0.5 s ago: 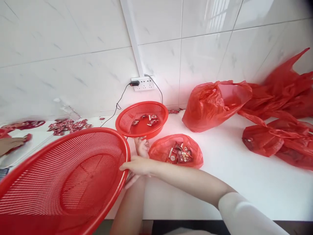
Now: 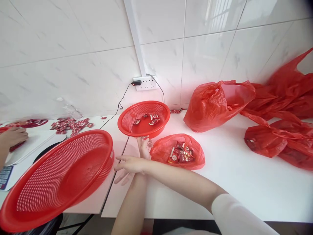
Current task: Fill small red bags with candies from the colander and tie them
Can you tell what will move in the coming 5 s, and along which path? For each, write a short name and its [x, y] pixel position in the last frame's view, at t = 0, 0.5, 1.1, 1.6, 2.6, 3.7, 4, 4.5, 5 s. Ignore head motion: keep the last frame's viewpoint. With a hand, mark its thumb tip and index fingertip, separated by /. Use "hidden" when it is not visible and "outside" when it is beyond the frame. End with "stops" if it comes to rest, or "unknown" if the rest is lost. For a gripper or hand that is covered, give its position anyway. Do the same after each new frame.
small red plastic bag: [178, 152] [173, 154] [192, 151] [195, 137] [191, 140] [184, 139] [184, 146] [180, 141] [183, 146]
left hand: [149, 138]/[147, 136] [157, 156]/[150, 153] [132, 130]/[133, 122] [169, 142]/[165, 138] [193, 147]/[194, 137] [183, 126]/[185, 124] [177, 133]/[184, 128] [179, 128]/[184, 127] [183, 131]/[190, 132]
right hand: [108, 171]/[109, 163] [179, 150]/[184, 145] [222, 113]/[216, 102] [207, 111]/[214, 93] [189, 135]/[184, 134] [200, 133]/[191, 123] [188, 144]/[177, 124] [185, 127]/[185, 127] [194, 120]/[196, 121]

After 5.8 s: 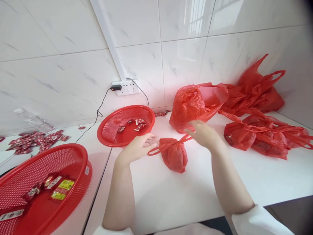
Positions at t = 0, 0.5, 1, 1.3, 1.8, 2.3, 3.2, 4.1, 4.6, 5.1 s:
small red plastic bag: [173, 154] [209, 172] outside outside stops
small red plastic bag: hidden hidden hidden hidden hidden hidden [206, 91] [171, 138] [170, 143] [169, 147]
large red bag of bags: [197, 106] [197, 106] [197, 106] [197, 106] [197, 106] [195, 111] [188, 111] [191, 120] [190, 111] [190, 122]
left hand: [158, 145]/[159, 139] [158, 144]/[157, 140] [157, 144]/[156, 141] [157, 146]/[156, 142] [157, 148]/[156, 143] [155, 148]/[156, 143] [157, 146]/[157, 142] [167, 134]/[158, 116] unknown
right hand: [184, 131]/[186, 127] [219, 161]/[214, 162] outside [253, 113]/[247, 110] [197, 102]/[194, 99] [187, 98]/[186, 97] [213, 79]/[207, 79] [174, 134]/[163, 116] [191, 130]/[185, 125] [172, 153]/[171, 139]

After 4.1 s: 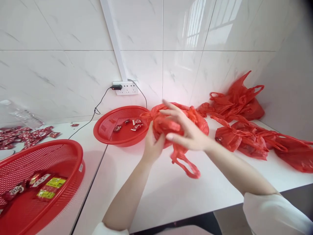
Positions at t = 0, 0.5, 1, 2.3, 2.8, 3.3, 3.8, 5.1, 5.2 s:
red plastic colander: [122, 125] [122, 125] [122, 125] [122, 125] [122, 125] [122, 125] [122, 125] [131, 114] [132, 109]
small red plastic bag: [170, 134] [169, 141] [169, 146] [156, 167] [162, 168] [159, 170] [154, 166] [156, 162] [156, 162]
large red bag of bags: [188, 117] [186, 115] [186, 123] [186, 123] [186, 123] [186, 123] [186, 123] [199, 116] [198, 117]
bunch of red wrapped candies: [131, 124] [131, 124] [131, 124] [131, 124] [131, 124] [131, 124] [131, 124] [144, 126] [144, 129]
right hand: [174, 129]/[165, 114] [186, 132]/[181, 127] [169, 150]/[169, 138] [174, 164]/[171, 161] [185, 153]/[185, 155] [167, 163]/[164, 162] [160, 160]/[158, 160] [185, 125]/[184, 123] [180, 121]/[180, 121]

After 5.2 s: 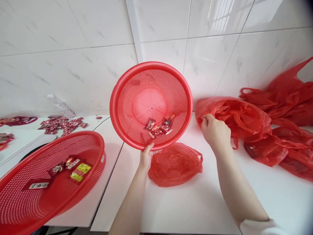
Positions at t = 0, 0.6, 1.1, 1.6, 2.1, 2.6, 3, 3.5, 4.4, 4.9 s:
red plastic colander: [151, 106] [154, 109] [147, 108] [161, 110] [163, 108] [168, 110] [166, 109] [152, 98] [125, 86] [128, 87]
bunch of red wrapped candies: [160, 127] [164, 132] [160, 129] [170, 137] [175, 161] stops
left hand: [154, 144]/[153, 138] [155, 145]/[155, 139] [153, 144]/[153, 138] [159, 147]/[159, 141] [160, 147]/[160, 141] [163, 149]/[162, 141] [161, 148]/[161, 141] [155, 146]/[153, 140] [149, 148]/[147, 142] [149, 148]/[147, 141]
right hand: [203, 122]/[202, 121] [177, 142]/[169, 138] [171, 151]/[165, 148] [170, 138]/[167, 131] [172, 138]/[170, 132] [170, 143]/[165, 139] [178, 132]/[175, 132] [178, 144]/[172, 146] [175, 147]/[170, 147] [170, 144]/[167, 147]

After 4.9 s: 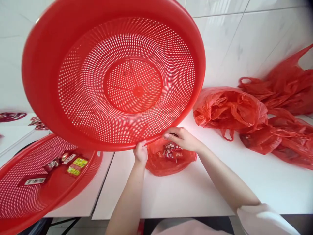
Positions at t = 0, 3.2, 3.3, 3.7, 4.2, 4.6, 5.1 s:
red plastic colander: [117, 75] [44, 178] stops
small red plastic bag: [171, 157] [171, 158] [171, 157] [174, 159] [173, 159] [206, 171] [184, 164]
left hand: [144, 140]/[142, 134] [148, 147]/[143, 146] [150, 153]/[144, 152] [148, 148]/[146, 151] [140, 140]/[139, 131] [169, 129]/[153, 96] [182, 119]/[184, 127]

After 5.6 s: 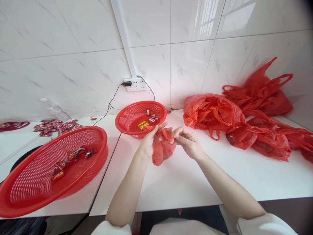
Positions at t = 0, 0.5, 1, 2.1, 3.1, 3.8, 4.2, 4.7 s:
small red plastic bag: [163, 146] [166, 150] [169, 155] [170, 146] [220, 159] [237, 155] stops
small red plastic bag: hidden hidden hidden hidden hidden [186, 127] [166, 143] [172, 142]
left hand: [160, 126]/[166, 124] [166, 145]/[169, 141] [163, 141]/[162, 138] [156, 137]/[158, 138] [162, 138]/[162, 139] [165, 141]/[163, 138] [160, 137]/[162, 135] [147, 139]/[148, 136]
right hand: [177, 135]/[178, 137] [172, 146]/[166, 133] [167, 142]/[165, 143] [192, 129]/[192, 125] [227, 153]/[217, 146] [188, 125]/[185, 122] [171, 146]/[170, 143] [182, 135]/[182, 138]

